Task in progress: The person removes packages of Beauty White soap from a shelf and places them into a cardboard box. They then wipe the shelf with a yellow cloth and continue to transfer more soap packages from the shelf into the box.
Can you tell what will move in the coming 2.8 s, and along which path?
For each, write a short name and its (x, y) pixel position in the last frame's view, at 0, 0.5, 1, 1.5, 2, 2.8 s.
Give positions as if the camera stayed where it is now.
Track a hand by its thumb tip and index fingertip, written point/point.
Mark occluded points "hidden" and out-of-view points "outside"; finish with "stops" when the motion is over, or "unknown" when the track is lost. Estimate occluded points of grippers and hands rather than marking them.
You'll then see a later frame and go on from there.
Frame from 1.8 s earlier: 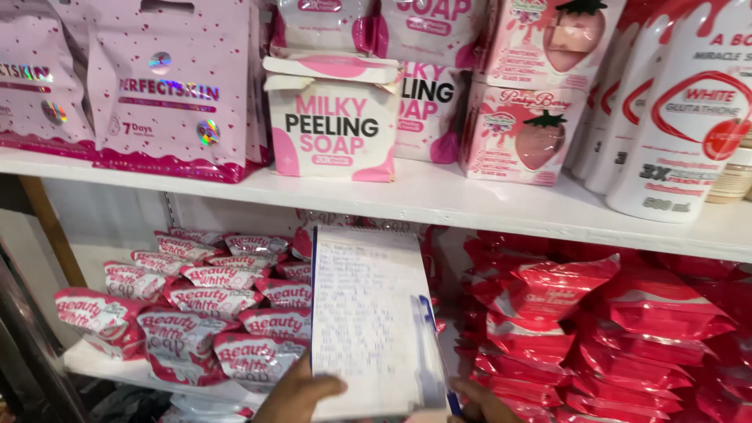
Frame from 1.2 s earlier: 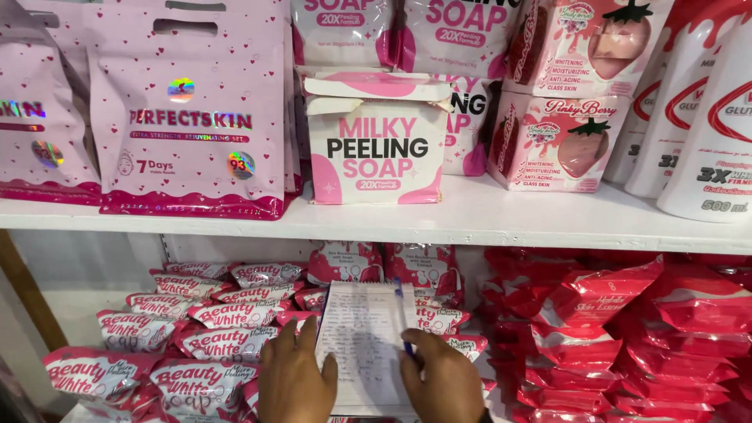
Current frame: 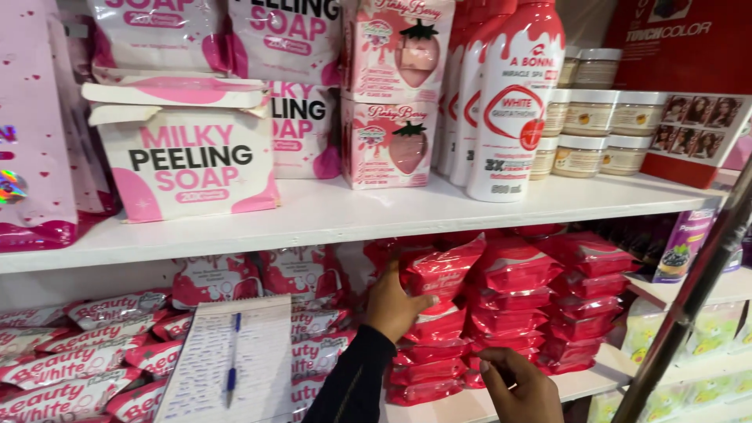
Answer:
red soap packet: (443, 268) (427, 267) (419, 283) stops
left hand: (432, 298)/(400, 259) (426, 267)/(412, 269) (411, 272)/(380, 277) (418, 333)/(383, 315) (408, 325)/(387, 305) (463, 385)/(434, 344)
right hand: (481, 362)/(486, 354) (503, 368)/(504, 361) (480, 375)/(480, 354) (452, 368)/(457, 317) (445, 375)/(449, 326) (520, 406)/(523, 378)

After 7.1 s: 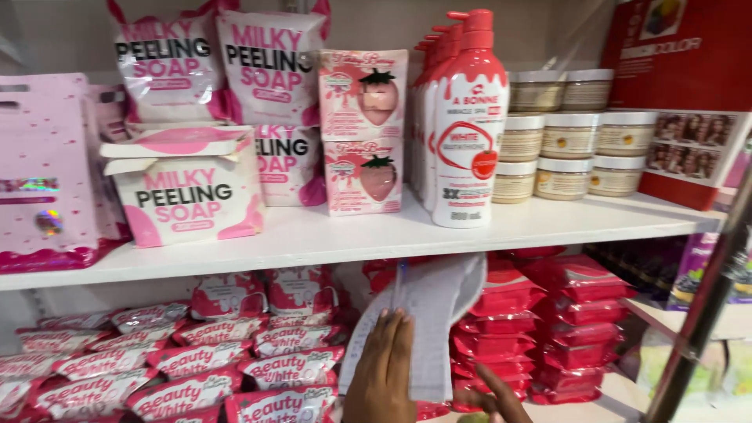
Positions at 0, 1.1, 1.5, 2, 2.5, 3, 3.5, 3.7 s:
handwritten notepad: (414, 323) (505, 284) (518, 271) (514, 277) (486, 265) stops
blue pen: (398, 286) hidden hidden hidden (473, 260) stops
yellow cloth: hidden (534, 374) (547, 355) (587, 381) (503, 393) outside outside outside
left hand: (394, 358)/(404, 317) (466, 309)/(474, 280) (475, 274)/(479, 255) (466, 296)/(498, 260) (429, 332)/(430, 291) outside/(184, 391) outside/(55, 411) outside/(73, 408)

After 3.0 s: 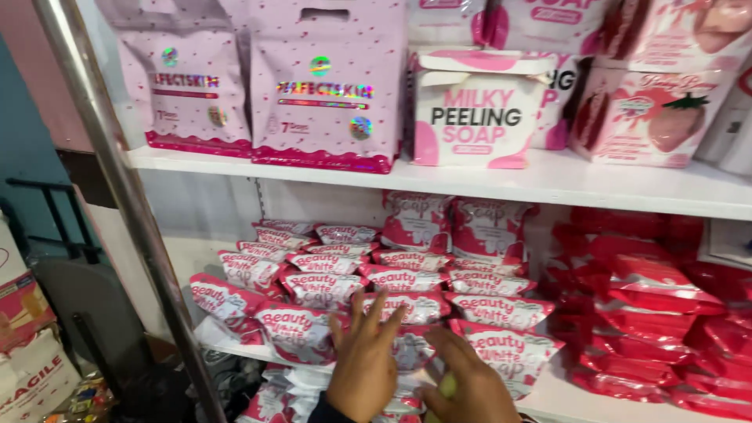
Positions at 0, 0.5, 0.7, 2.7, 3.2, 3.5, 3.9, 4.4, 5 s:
yellow cloth: (444, 390) (423, 415) (419, 417) hidden hidden hidden hidden outside outside
Beauty White soap pouch: (301, 333) (301, 333) (301, 333) (309, 343) (308, 342) (316, 344) (320, 354) (437, 416) outside
Beauty White soap pouch: (405, 348) (405, 348) (405, 348) hidden hidden hidden (386, 413) outside outside
left hand: (391, 359)/(409, 308) (294, 368)/(293, 297) (293, 358)/(299, 298) (285, 360)/(286, 314) (290, 362)/(285, 311) (298, 364)/(290, 314) (319, 376)/(309, 320) outside/(412, 354) outside
right hand: (431, 387)/(436, 340) (384, 388)/(389, 323) (386, 388)/(397, 323) unknown

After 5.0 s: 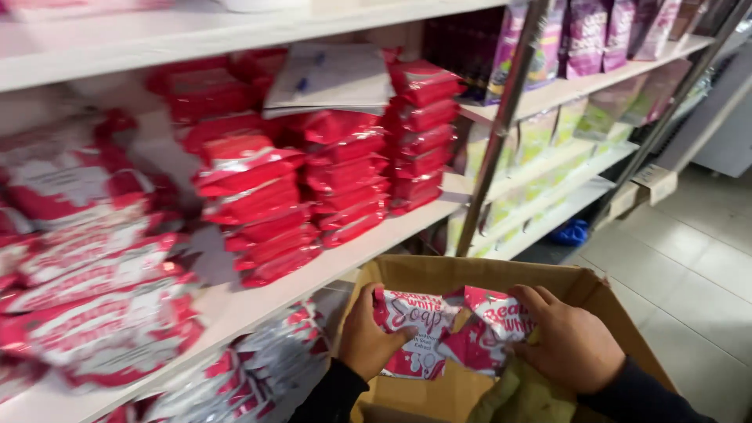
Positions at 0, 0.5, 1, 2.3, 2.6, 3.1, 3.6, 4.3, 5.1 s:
yellow cloth: (523, 397) outside (489, 421) hidden hidden hidden hidden hidden hidden
Beauty White soap pouch: (414, 333) (461, 344) (471, 330) (476, 312) stops
Beauty White soap pouch: (491, 329) (520, 373) (477, 363) hidden hidden hidden hidden hidden hidden
pair of Beauty White soap pouches: (106, 323) (106, 323) (106, 323) (106, 323) (106, 323) (137, 317) (149, 324) (142, 334) (151, 346)
left hand: (412, 333)/(379, 287) (457, 346)/(435, 318) (452, 328)/(431, 311) (287, 353)/(261, 318) (140, 377)/(64, 363) (169, 356)/(87, 320) (175, 361)/(108, 317) (154, 377)/(149, 324) (146, 392)/(168, 326)
right hand: (503, 357)/(501, 296) (538, 381)/(542, 348) (494, 371)/(495, 353) (298, 357)/(298, 284) (205, 362)/(222, 266) (189, 339)/(228, 249) (184, 346)/(234, 255) (175, 362)/(239, 269) (198, 366)/(264, 280)

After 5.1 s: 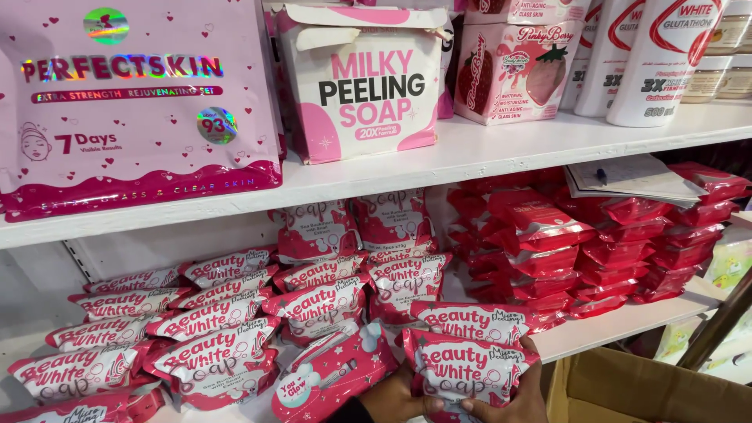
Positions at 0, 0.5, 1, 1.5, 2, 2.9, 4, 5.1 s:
pair of Beauty White soap pouches: (468, 362) (496, 366) (593, 393) outside outside outside hidden hidden
bunch of Beauty White soap pouches: (329, 358) (329, 358) (329, 358) (329, 358) (329, 358) (329, 358) (329, 358) (355, 380)
left hand: (443, 402)/(442, 350) (478, 406)/(480, 359) (586, 413)/(549, 352) outside outside outside outside/(609, 394) (327, 406)/(314, 390)
right hand: (466, 394)/(522, 332) (496, 399)/(551, 334) (603, 421)/(637, 366) outside outside outside (635, 415)/(658, 377) (394, 403)/(403, 331)

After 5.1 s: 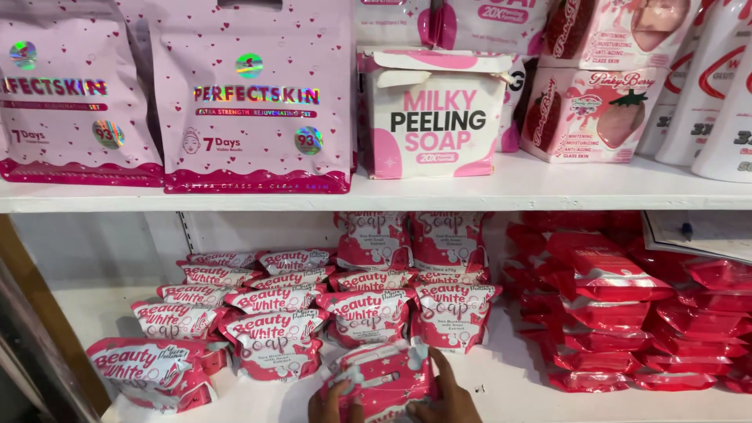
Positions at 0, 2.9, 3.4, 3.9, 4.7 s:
bunch of Beauty White soap pouches: (382, 378) hidden outside outside outside

